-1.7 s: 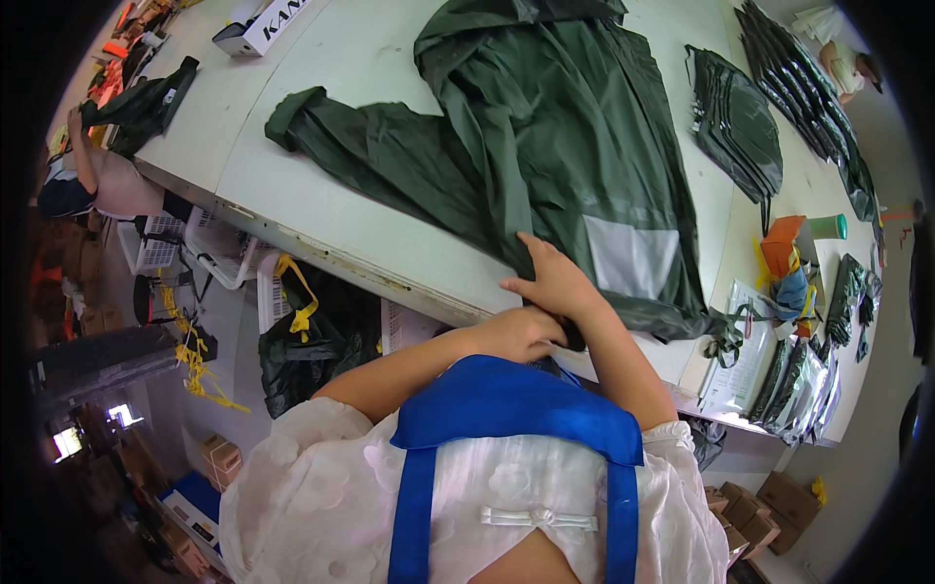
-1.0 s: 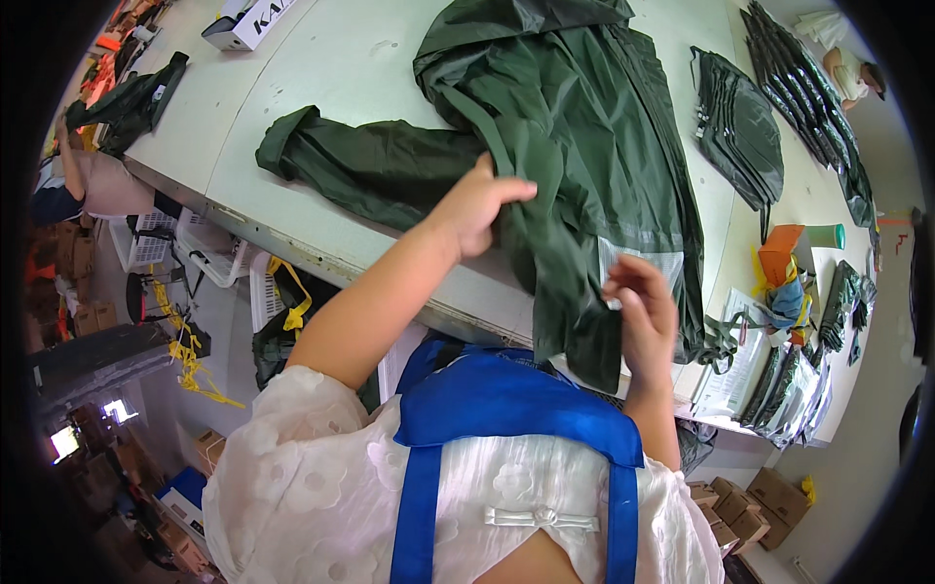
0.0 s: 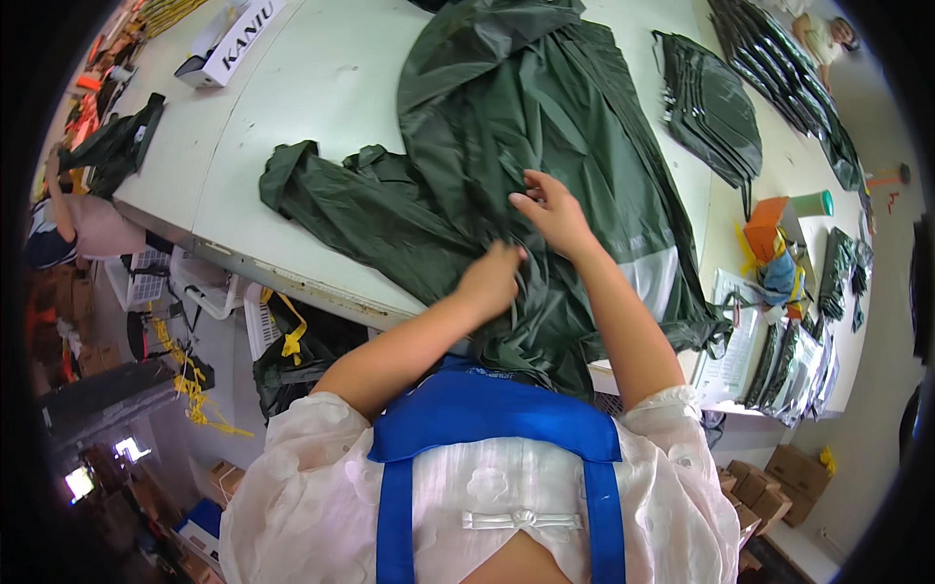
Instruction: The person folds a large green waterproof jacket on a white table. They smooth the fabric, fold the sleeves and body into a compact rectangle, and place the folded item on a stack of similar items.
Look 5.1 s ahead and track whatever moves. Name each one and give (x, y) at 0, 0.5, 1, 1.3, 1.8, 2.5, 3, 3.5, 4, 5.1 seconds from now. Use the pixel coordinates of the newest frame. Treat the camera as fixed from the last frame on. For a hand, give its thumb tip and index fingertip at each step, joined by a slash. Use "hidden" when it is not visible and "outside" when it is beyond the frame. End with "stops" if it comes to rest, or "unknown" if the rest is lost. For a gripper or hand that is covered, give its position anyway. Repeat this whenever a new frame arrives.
large green waterproof jacket: (526, 182) (493, 184) (524, 176) (529, 188) (500, 194) (501, 179) (468, 176) (479, 193) (477, 183) (386, 177)
small metal thread snips: hidden hidden hidden hidden (741, 346) (815, 229) (600, 228) (584, 224) (530, 214) hidden
left hand: (509, 280)/(520, 255) (414, 145)/(420, 135) (463, 156)/(452, 114) (444, 222)/(436, 176) (460, 203)/(445, 160) (437, 236)/(437, 231) (430, 279)/(422, 282) (385, 276)/(382, 259) (418, 279)/(419, 253) (415, 225)/(425, 206)
right hand: (514, 202)/(530, 175) (494, 201)/(485, 166) (631, 221)/(630, 214) (738, 318)/(749, 317) (767, 328)/(765, 329) (797, 236)/(793, 231) (581, 236)/(567, 215) (560, 233)/(572, 218) (537, 222)/(527, 207) (501, 273)/(508, 233)

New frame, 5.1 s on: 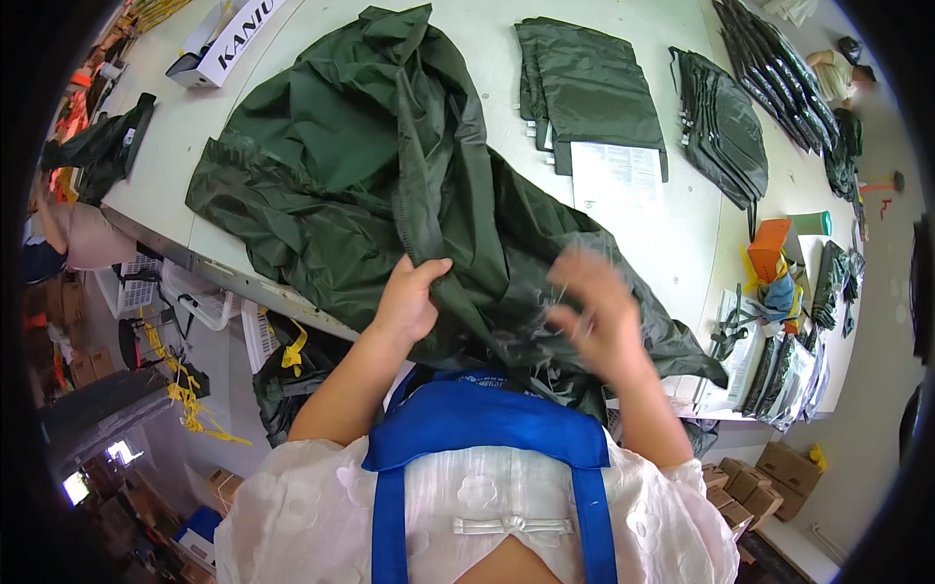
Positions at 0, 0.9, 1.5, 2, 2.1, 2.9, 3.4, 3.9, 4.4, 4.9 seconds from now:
large green waterproof jacket: (416, 204) (413, 228) (439, 221) (424, 226) (412, 208) (415, 230) (418, 213) (437, 243) (415, 242) (415, 247)
small metal thread snips: hidden (536, 251) (587, 342) (594, 149) (517, 220) (535, 292) (548, 347) (578, 331) (615, 310) (632, 291)
left hand: (450, 259)/(456, 237) (403, 307)/(402, 272) (393, 310)/(348, 272) (486, 332)/(496, 301) (473, 264)/(466, 223) (350, 231)/(344, 198) (597, 276)/(597, 212) (569, 444)/(601, 377) (491, 311)/(501, 262) (405, 206)/(400, 197)
right hand: (545, 316)/(555, 279) (568, 249)/(541, 234) (577, 310)/(575, 304) (575, 161)/(580, 149) (521, 225)/(524, 199) (652, 123)/(648, 124) (544, 356)/(532, 343) (550, 308)/(537, 294) (593, 316)/(568, 302) (616, 285)/(613, 287)

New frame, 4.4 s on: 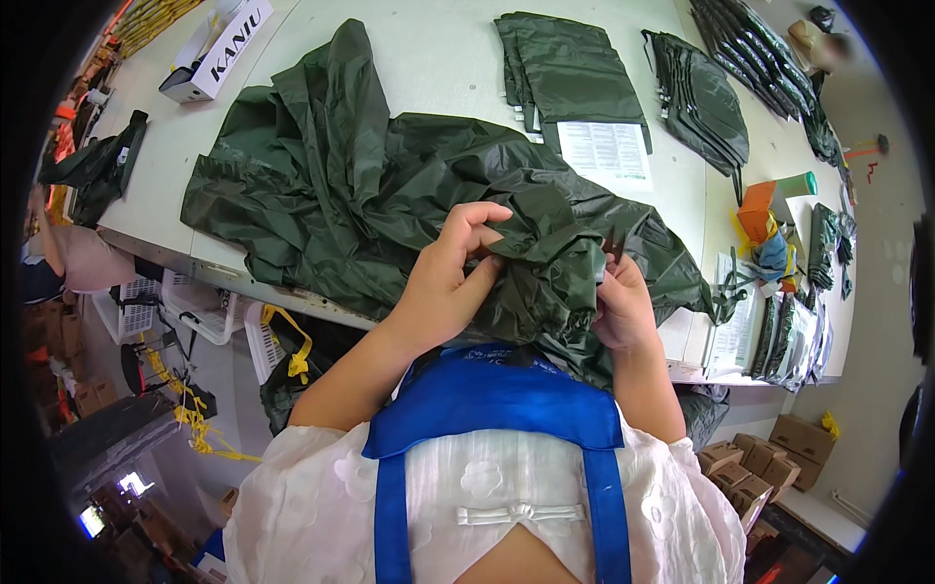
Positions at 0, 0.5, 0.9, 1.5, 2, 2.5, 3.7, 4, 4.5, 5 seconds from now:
large green waterproof jacket: (424, 204) (424, 207) (397, 194) (380, 188) (420, 213) (400, 203) (351, 207) (346, 208) (358, 202) (373, 206)
small metal thread snips: (615, 251) (628, 228) (610, 239) (577, 234) (548, 193) (532, 173) (446, 200) (474, 212) (403, 334) (484, 221)
left hand: (499, 262)/(504, 214) (411, 174)/(405, 168) (461, 232)/(462, 178) (424, 183)/(414, 218) (335, 246)/(297, 227) (387, 239)/(369, 207) (352, 321)/(359, 275) (363, 319)/(339, 265) (322, 318)/(317, 306) (330, 270)/(336, 249)
right hand: (595, 256)/(570, 251) (612, 225)/(610, 227) (575, 227)/(594, 230) (554, 258)/(554, 234) (742, 113)/(731, 100) (534, 175)/(535, 169) (431, 232)/(422, 222) (447, 240)/(444, 218) (386, 341)/(387, 324) (461, 241)/(483, 232)

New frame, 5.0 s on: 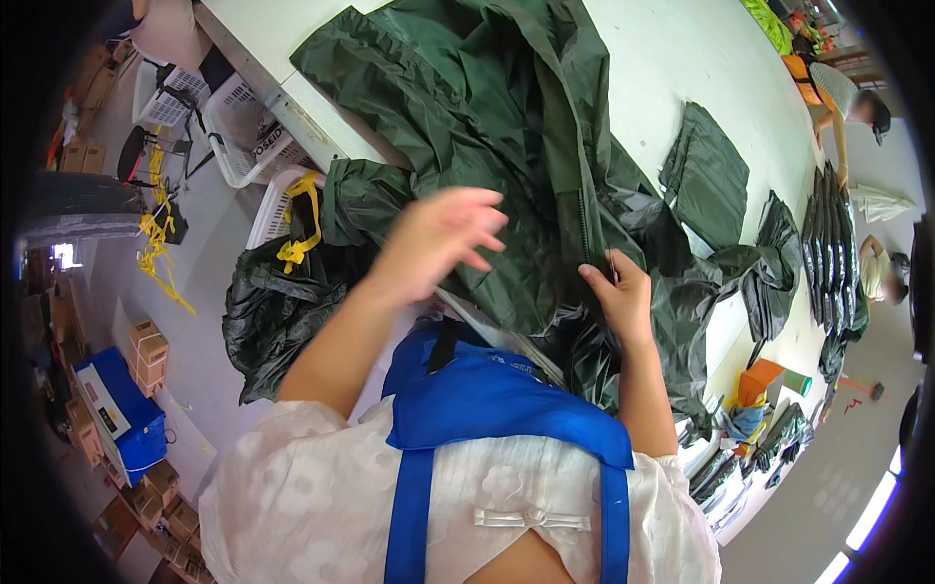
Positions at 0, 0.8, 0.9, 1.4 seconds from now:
large green waterproof jacket: (526, 182) (512, 164) (512, 165) (514, 138)
small metal thread snips: (611, 269) (596, 183) (601, 181) (597, 155)
left hand: (477, 217)/(487, 200) (498, 153)/(491, 141) (487, 151)/(477, 140) (490, 142)/(484, 110)
right hand: (583, 270)/(602, 276) (581, 197)/(578, 192) (587, 196)/(583, 194) (593, 156)/(583, 147)

